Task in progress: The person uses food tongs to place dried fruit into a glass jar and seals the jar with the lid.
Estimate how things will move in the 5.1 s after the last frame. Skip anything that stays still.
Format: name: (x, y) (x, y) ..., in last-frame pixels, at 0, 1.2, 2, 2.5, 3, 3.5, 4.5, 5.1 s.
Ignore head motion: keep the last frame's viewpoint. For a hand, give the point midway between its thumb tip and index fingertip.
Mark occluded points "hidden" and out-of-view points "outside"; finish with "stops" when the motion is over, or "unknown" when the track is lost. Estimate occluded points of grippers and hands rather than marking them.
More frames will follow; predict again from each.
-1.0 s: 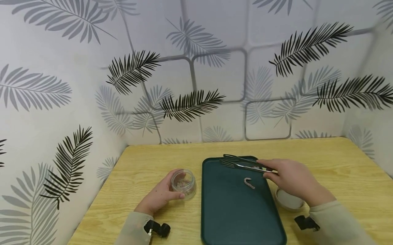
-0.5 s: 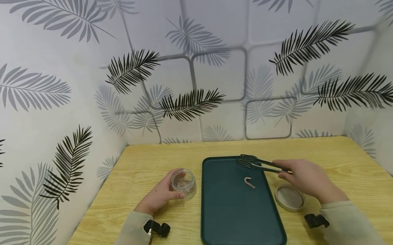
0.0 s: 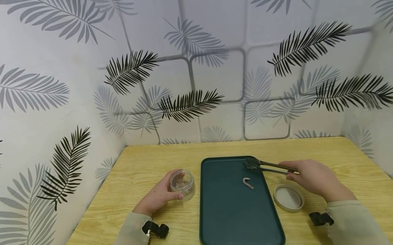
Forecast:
metal food tongs: (274, 168) (266, 166) (237, 169) (208, 175) (209, 175) (219, 171) (264, 176) (276, 180)
small dried fruit piece: (251, 165) (246, 163) (216, 169) (186, 176) hidden hidden hidden hidden
right hand: (275, 167) (269, 166) (243, 170) (218, 173) (218, 173) (228, 170) (266, 173) (277, 178)

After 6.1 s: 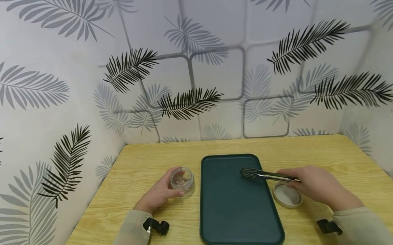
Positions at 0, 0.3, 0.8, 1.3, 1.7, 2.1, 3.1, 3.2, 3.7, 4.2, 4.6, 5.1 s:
metal food tongs: (274, 176) (273, 175) (269, 176) (261, 174) (245, 176) (227, 172) (214, 169) (218, 169) (253, 164) (294, 162) (312, 164) (310, 170)
curved dried fruit strip: (249, 175) (248, 173) (244, 173) (235, 172) (219, 174) (200, 172) hidden hidden hidden hidden hidden hidden
right hand: (275, 175) (274, 174) (270, 174) (264, 173) (250, 173) (233, 171) (221, 167) (225, 167) (256, 162) (295, 162) (311, 164) (309, 173)

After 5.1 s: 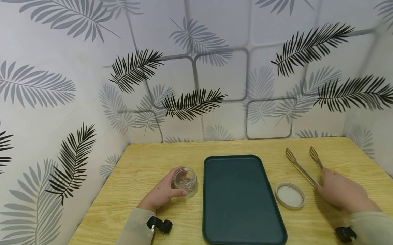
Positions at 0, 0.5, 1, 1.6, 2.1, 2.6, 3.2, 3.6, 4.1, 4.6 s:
white jar lid: (290, 196) (290, 196) (290, 196) (293, 193) (293, 178) (284, 170) (279, 169) (280, 171) (285, 166) (277, 158)
right hand: (311, 175) (304, 169) (290, 182) (287, 180) (287, 165) (272, 162) (268, 165) (267, 167) (272, 164) (260, 160)

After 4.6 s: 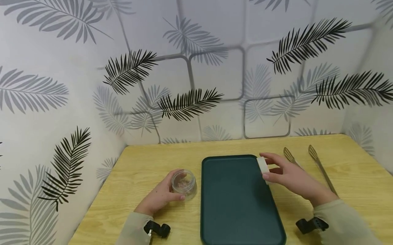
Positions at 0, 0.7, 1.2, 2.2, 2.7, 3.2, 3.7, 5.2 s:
white jar lid: (264, 169) (214, 174) (194, 179) (189, 183) (190, 188) (191, 183) (191, 185) (190, 187)
small glass jar: (184, 184) (184, 184) (184, 183) (185, 188) (187, 194) (185, 188) stops
right hand: (257, 160) (210, 167) (192, 172) (188, 177) stops

